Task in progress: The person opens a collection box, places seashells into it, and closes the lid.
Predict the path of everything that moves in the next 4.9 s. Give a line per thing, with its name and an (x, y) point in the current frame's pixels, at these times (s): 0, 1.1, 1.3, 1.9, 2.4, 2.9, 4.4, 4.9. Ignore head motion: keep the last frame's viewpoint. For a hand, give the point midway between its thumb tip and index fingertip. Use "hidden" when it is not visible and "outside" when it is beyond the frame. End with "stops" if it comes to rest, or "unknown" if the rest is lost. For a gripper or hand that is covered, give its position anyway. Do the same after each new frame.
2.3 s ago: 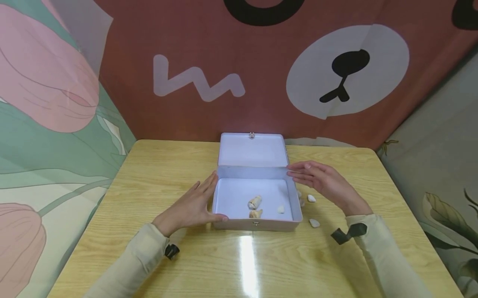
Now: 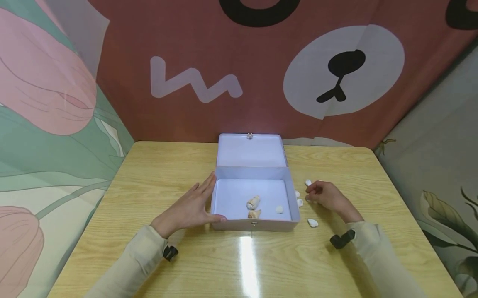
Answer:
small white seashell: (308, 198) (319, 184) (320, 183) (315, 182) (310, 176) (306, 173) (279, 172) (282, 201)
right hand: (309, 196) (321, 181) (321, 179) (317, 179) (315, 176) (312, 173) (286, 169) (284, 165)

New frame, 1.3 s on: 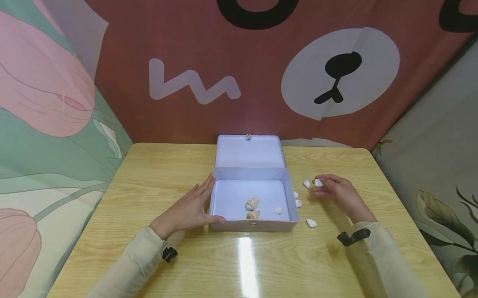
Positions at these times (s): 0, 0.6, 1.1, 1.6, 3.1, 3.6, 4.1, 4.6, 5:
small white seashell: (318, 183) (313, 182) (308, 176) (304, 173) (278, 172) (281, 200) stops
right hand: (319, 180) (315, 180) (313, 176) (310, 173) (284, 169) (283, 166) (295, 163) (310, 165) (309, 175)

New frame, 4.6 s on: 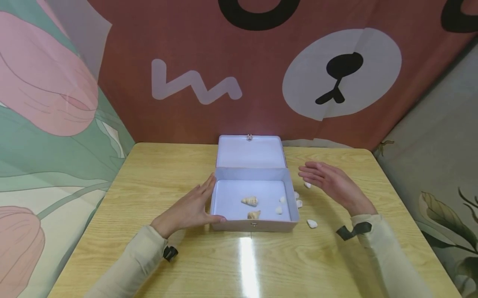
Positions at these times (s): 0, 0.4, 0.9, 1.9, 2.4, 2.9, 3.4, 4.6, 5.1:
small white seashell: (297, 195) (297, 195) (297, 195) (297, 196) (297, 195) (299, 192) (308, 191) (306, 175) (300, 171)
right hand: (311, 165) (309, 176) (305, 180) (296, 192) (297, 195) (298, 195) (308, 192) (306, 173) (300, 169)

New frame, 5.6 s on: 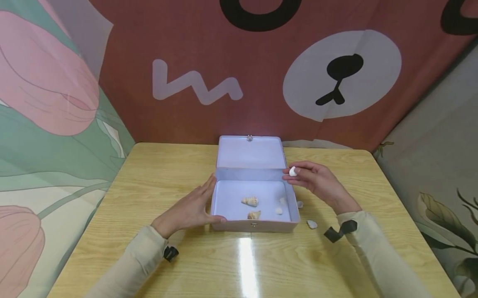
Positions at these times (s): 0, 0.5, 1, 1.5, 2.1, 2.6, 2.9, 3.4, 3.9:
small white seashell: (293, 171) (284, 173) (279, 175) (275, 195) (270, 219) stops
right hand: (293, 169) (285, 171) (280, 172) (283, 170) (296, 169) (303, 171) (305, 171) (311, 175) (312, 180)

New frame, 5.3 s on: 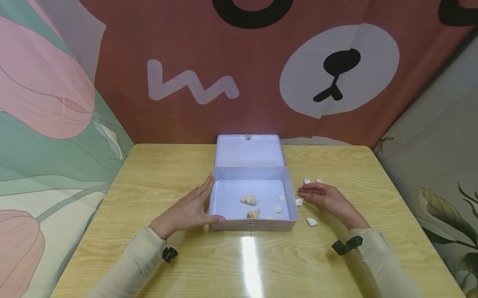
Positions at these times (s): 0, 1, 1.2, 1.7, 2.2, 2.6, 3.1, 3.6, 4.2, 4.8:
small white seashell: (299, 202) (299, 202) (299, 202) (299, 203) (300, 201) (309, 195) (308, 191) (309, 187) (308, 182) (301, 176)
right hand: (303, 191) (299, 199) (299, 200) (300, 201) (302, 199) (308, 193) (308, 190) (311, 186) (311, 180) (305, 175)

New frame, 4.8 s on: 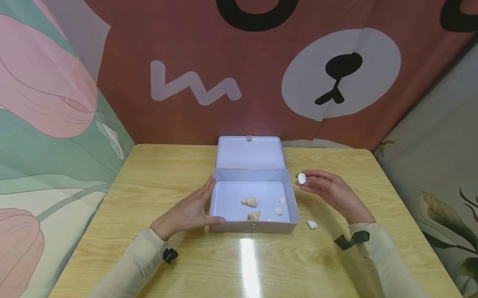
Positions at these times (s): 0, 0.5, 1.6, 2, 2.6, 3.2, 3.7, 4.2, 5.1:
small white seashell: (302, 178) (294, 179) (282, 182) (267, 204) stops
right hand: (307, 177) (300, 177) (291, 178) (290, 178) (294, 178) (306, 181) (310, 190) (313, 198) (311, 213)

